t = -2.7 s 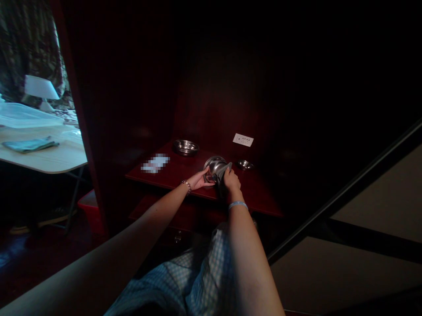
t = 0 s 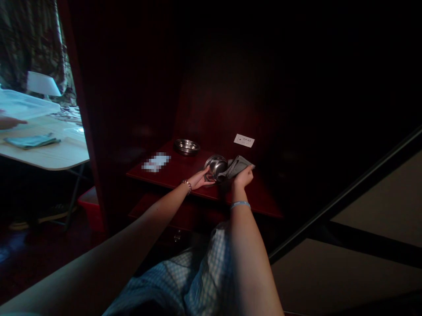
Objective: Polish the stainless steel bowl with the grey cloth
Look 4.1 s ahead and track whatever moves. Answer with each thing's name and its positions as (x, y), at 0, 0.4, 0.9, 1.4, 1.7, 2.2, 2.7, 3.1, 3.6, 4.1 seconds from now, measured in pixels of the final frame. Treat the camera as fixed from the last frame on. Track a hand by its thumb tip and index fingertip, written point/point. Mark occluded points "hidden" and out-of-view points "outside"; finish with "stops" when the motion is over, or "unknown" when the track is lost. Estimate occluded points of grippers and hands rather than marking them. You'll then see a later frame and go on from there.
grey cloth: hidden (251, 166) (227, 171) (223, 166) (222, 162) (222, 162) (229, 167) (226, 178) (217, 177) (208, 176)

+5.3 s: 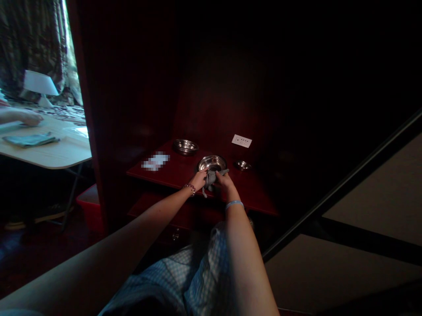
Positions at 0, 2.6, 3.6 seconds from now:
grey cloth: (211, 179) (221, 172) (219, 178)

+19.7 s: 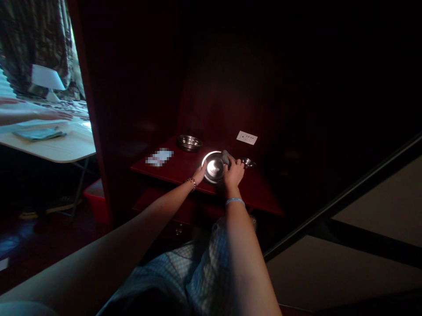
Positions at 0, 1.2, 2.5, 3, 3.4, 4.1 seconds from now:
grey cloth: (226, 159) (219, 161) (211, 171) (211, 175) (213, 178) (217, 183)
right hand: (228, 164)/(229, 157) (215, 170)/(218, 160) (208, 171)/(205, 166) (209, 173)/(207, 170) (209, 175)/(210, 172) (214, 178)/(217, 175)

